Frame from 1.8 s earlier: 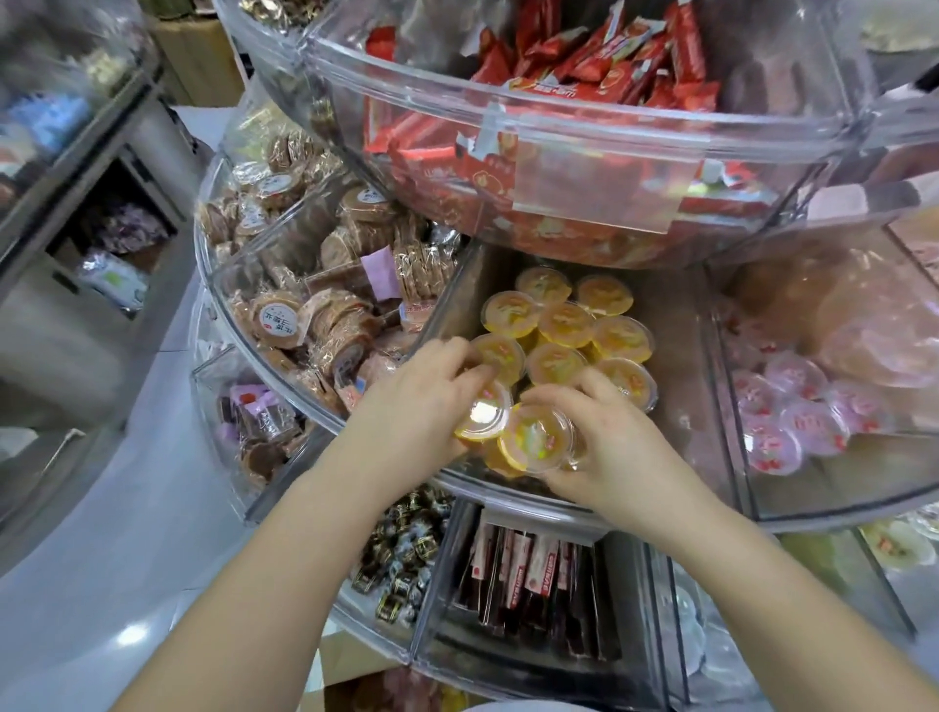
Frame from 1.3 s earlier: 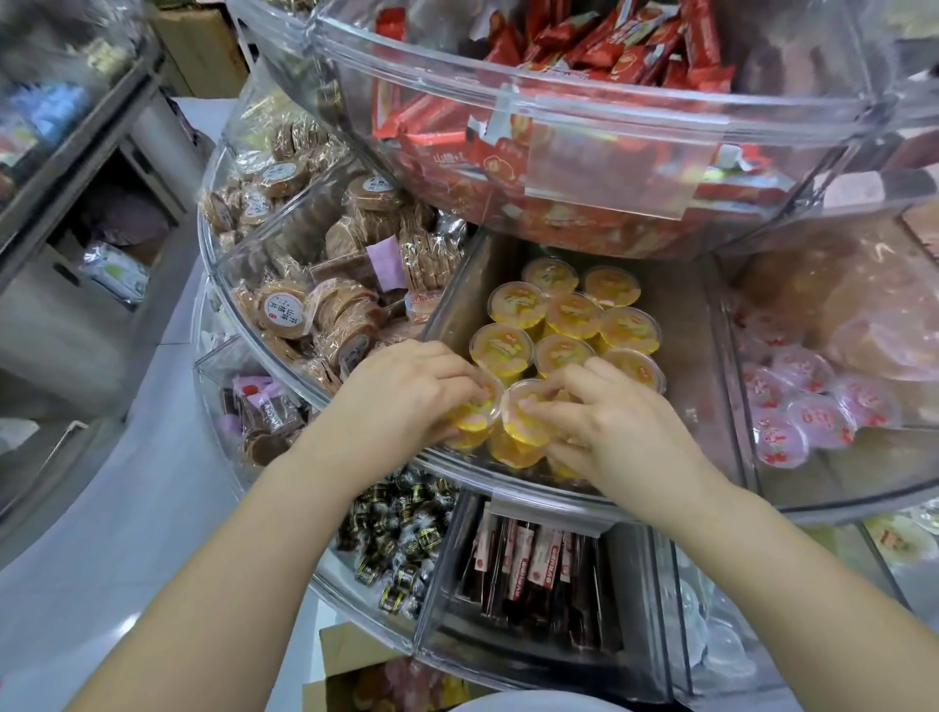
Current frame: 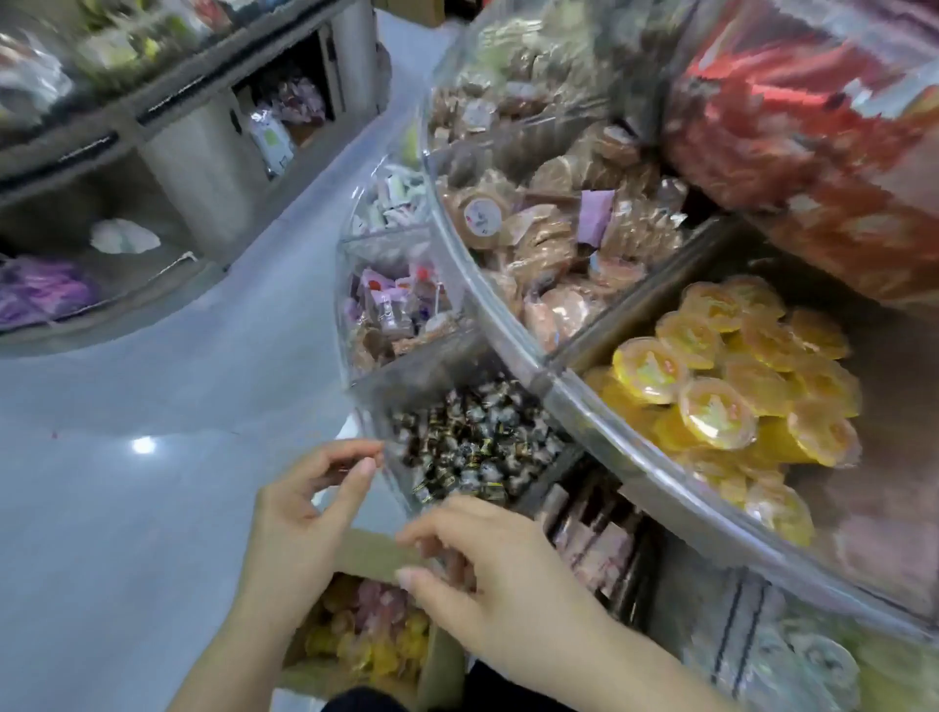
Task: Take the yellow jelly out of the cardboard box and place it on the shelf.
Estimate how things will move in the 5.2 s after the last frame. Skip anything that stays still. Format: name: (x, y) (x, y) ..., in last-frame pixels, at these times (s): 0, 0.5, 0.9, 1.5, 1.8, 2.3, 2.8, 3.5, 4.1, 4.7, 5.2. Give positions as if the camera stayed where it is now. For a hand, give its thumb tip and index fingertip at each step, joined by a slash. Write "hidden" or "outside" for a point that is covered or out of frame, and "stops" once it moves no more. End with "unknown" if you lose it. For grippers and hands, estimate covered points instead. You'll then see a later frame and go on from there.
yellow jelly cup: hidden hidden hidden (310, 615) (209, 561) (571, 478) (829, 459) (777, 458) (789, 454) stops
yellow jelly cup: hidden (353, 648) (382, 659) (351, 624) (273, 566) (709, 573) (917, 523) (851, 508) (854, 493) (863, 501) (871, 509)
left hand: (376, 459)/(391, 452) (315, 670)/(324, 653) (356, 665)/(358, 648) (322, 624)/(318, 588) (243, 572)/(198, 510) (615, 540)/(630, 401) (795, 505)/(873, 431) (730, 468)/(782, 441) (744, 477)/(781, 438) (682, 414)/(693, 397) (445, 453)/(460, 448)
right hand: (394, 571)/(382, 542) (364, 657)/(372, 648) (375, 651)/(390, 636) (360, 613)/(359, 613) (261, 596)/(270, 545) (630, 623)/(679, 508) (830, 525)/(894, 470) (842, 566)/(869, 516) (826, 554)/(864, 504) (777, 511)/(780, 477) (481, 584)/(461, 562)

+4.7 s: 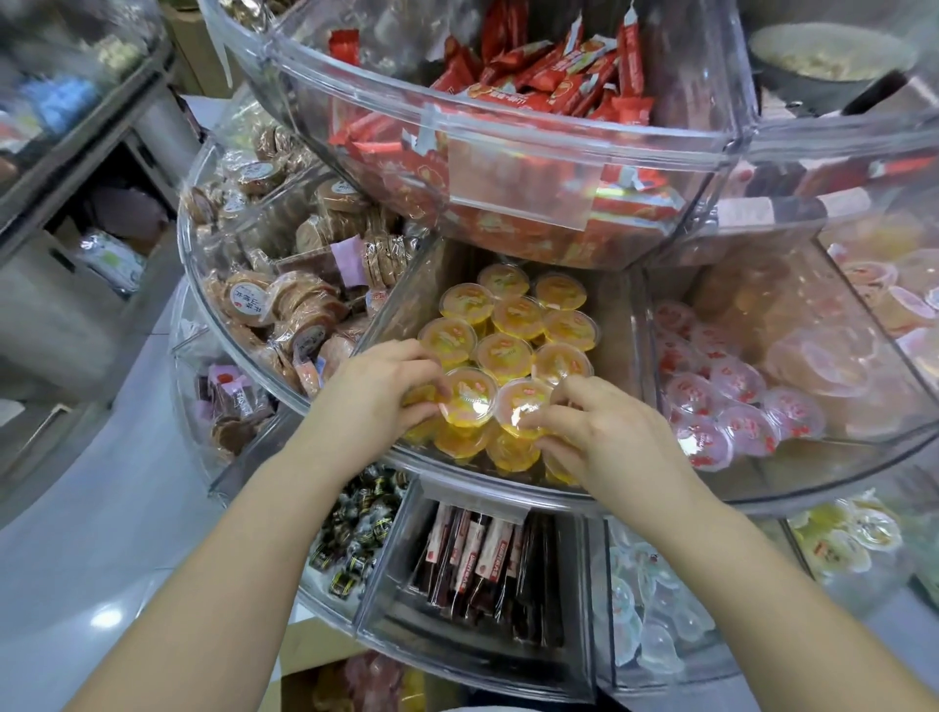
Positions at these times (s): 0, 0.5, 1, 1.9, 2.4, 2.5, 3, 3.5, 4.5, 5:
yellow jelly cup: hidden hidden hidden outside (104, 706) (28, 698) (163, 535) (403, 329) (447, 307) (451, 302)
yellow jelly cup: hidden hidden (360, 698) (383, 706) (209, 699) (149, 692) (304, 526) (524, 348) (516, 315) (515, 314)
left hand: (443, 411)/(448, 394) (226, 537)/(226, 530) outside outside/(337, 711) (148, 703)/(127, 679) (84, 694)/(66, 658) (231, 566)/(198, 485) (453, 365)/(409, 308) (459, 348)/(441, 258) (461, 341)/(438, 252)
right hand: (544, 458)/(532, 430) (237, 648)/(234, 634) outside (368, 702)/(375, 694) (202, 706)/(195, 687) (127, 701)/(120, 675) (252, 633)/(264, 516) (507, 392)/(499, 324) (494, 357)/(508, 278) (485, 353)/(513, 286)

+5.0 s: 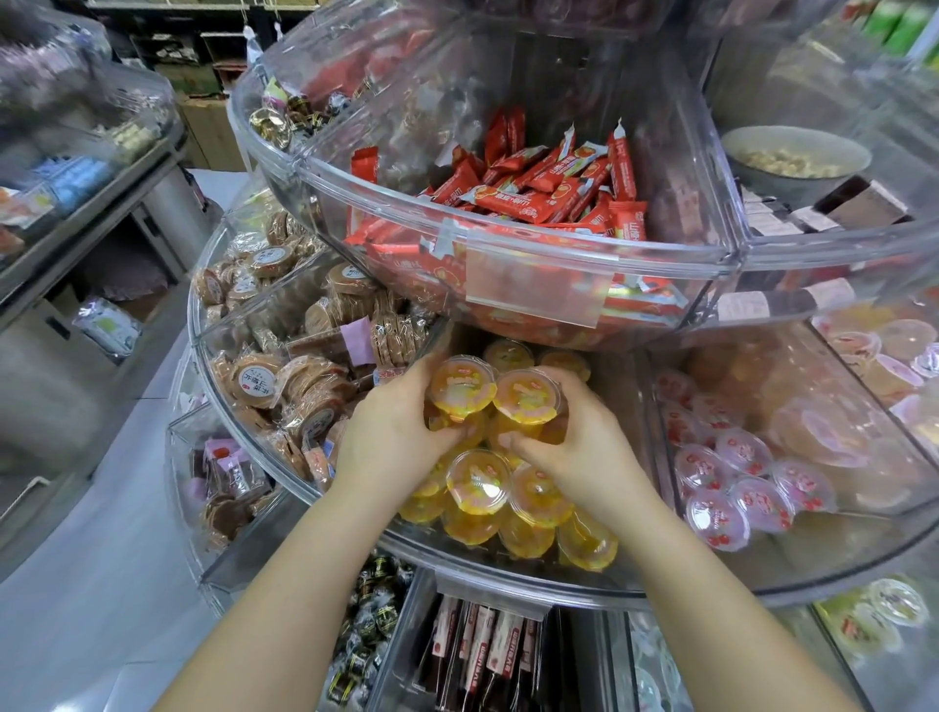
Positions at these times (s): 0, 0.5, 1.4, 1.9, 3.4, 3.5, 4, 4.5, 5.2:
yellow jelly cup: hidden hidden hidden hidden (434, 524) (459, 487) (468, 459) (443, 452) (422, 430)
yellow jelly cup: hidden hidden hidden outside (580, 525) (617, 487) (586, 416) stops
left hand: (472, 424)/(448, 338) (343, 483)/(334, 445) outside outside (497, 574)/(437, 447) (504, 546)/(477, 428) (505, 504)/(470, 422) (490, 500)/(442, 413) (466, 469)/(407, 386)
right hand: (498, 437)/(524, 370) (407, 503)/(409, 451) outside outside (510, 567)/(539, 484) (550, 518)/(574, 442) (553, 465)/(572, 367) (564, 453)/(596, 394) (511, 472)/(515, 411)

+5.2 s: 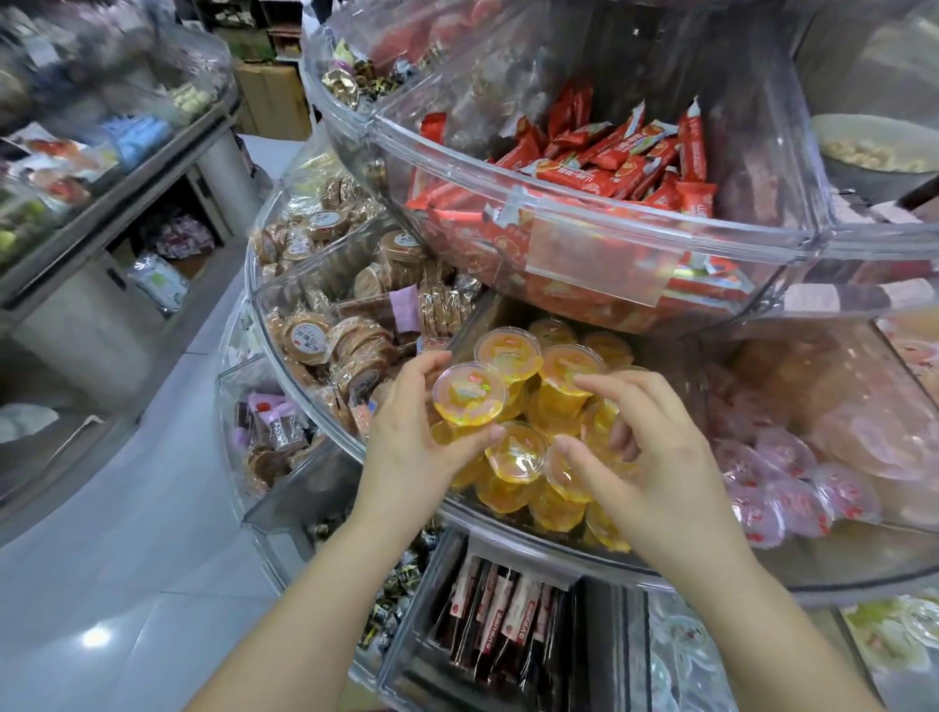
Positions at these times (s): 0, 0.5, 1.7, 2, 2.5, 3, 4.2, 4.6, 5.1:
yellow jelly cup: outside outside outside outside outside outside (530, 421) (528, 427) (530, 409)
yellow jelly cup: hidden hidden hidden hidden outside outside (606, 467) (601, 452) (599, 430)
left hand: (509, 436)/(457, 352) (470, 436)/(453, 355) outside outside outside outside/(145, 693) (538, 466)/(539, 364) (524, 469)/(533, 386) (522, 446)/(533, 395)
right hand: (555, 442)/(564, 383) (557, 452)/(562, 394) outside outside outside outside (558, 489)/(578, 438) (557, 476)/(581, 444) (562, 463)/(579, 438)

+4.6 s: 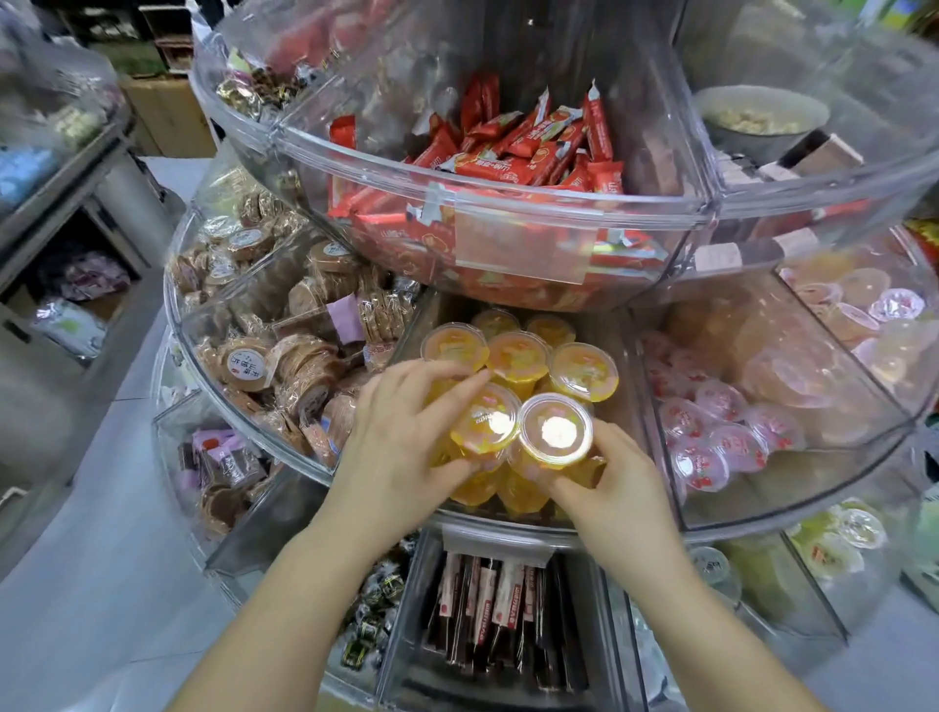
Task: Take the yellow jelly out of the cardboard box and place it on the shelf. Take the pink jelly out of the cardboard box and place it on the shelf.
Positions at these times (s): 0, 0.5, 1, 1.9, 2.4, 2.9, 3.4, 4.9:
yellow jelly cup: (483, 418) (482, 401) stops
yellow jelly cup: (555, 430) (550, 410) (548, 402) stops
yellow jelly cup: outside outside outside outside outside outside outside (658, 427)
pink jelly cup: outside outside outside outside outside outside outside (760, 424)
left hand: (485, 460)/(482, 377) (480, 438)/(483, 386) (413, 418)/(411, 385) outside outside outside outside (699, 455)/(617, 393)
right hand: (517, 460)/(535, 426) (520, 447)/(533, 420) (528, 474)/(593, 446) outside outside outside outside (695, 450)/(720, 392)

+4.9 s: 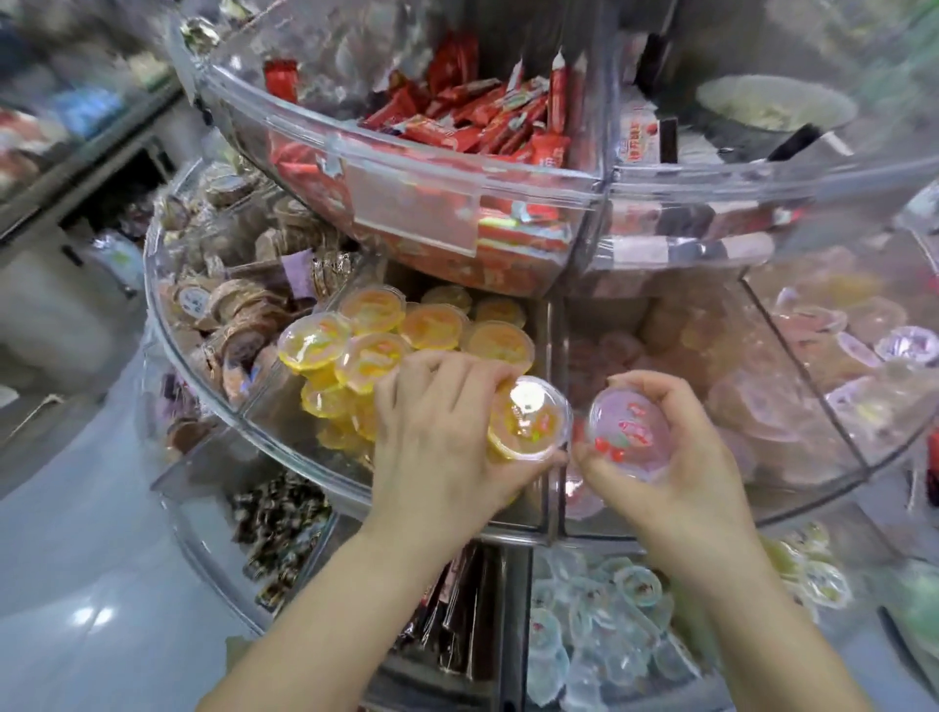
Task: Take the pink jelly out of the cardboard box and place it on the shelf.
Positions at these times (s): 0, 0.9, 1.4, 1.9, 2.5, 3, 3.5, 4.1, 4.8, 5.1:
yellow jelly cup: (527, 418) (517, 405) (512, 409) (507, 412) (507, 412) (507, 412) hidden hidden hidden hidden
pink jelly cup: (629, 432) (636, 417) (639, 418) (597, 329) (584, 331) (586, 330) hidden hidden hidden hidden
left hand: (569, 456)/(506, 379) (514, 429)/(511, 428) (519, 455)/(510, 433) (561, 341)/(585, 329) (535, 323)/(553, 307) (401, 375)/(408, 345) outside outside outside outside
right hand: (568, 450)/(601, 392) (582, 432)/(611, 383) (586, 438)/(626, 382) (566, 355)/(577, 337) (563, 355)/(577, 325) (619, 345)/(624, 316) outside outside/(384, 708) outside outside

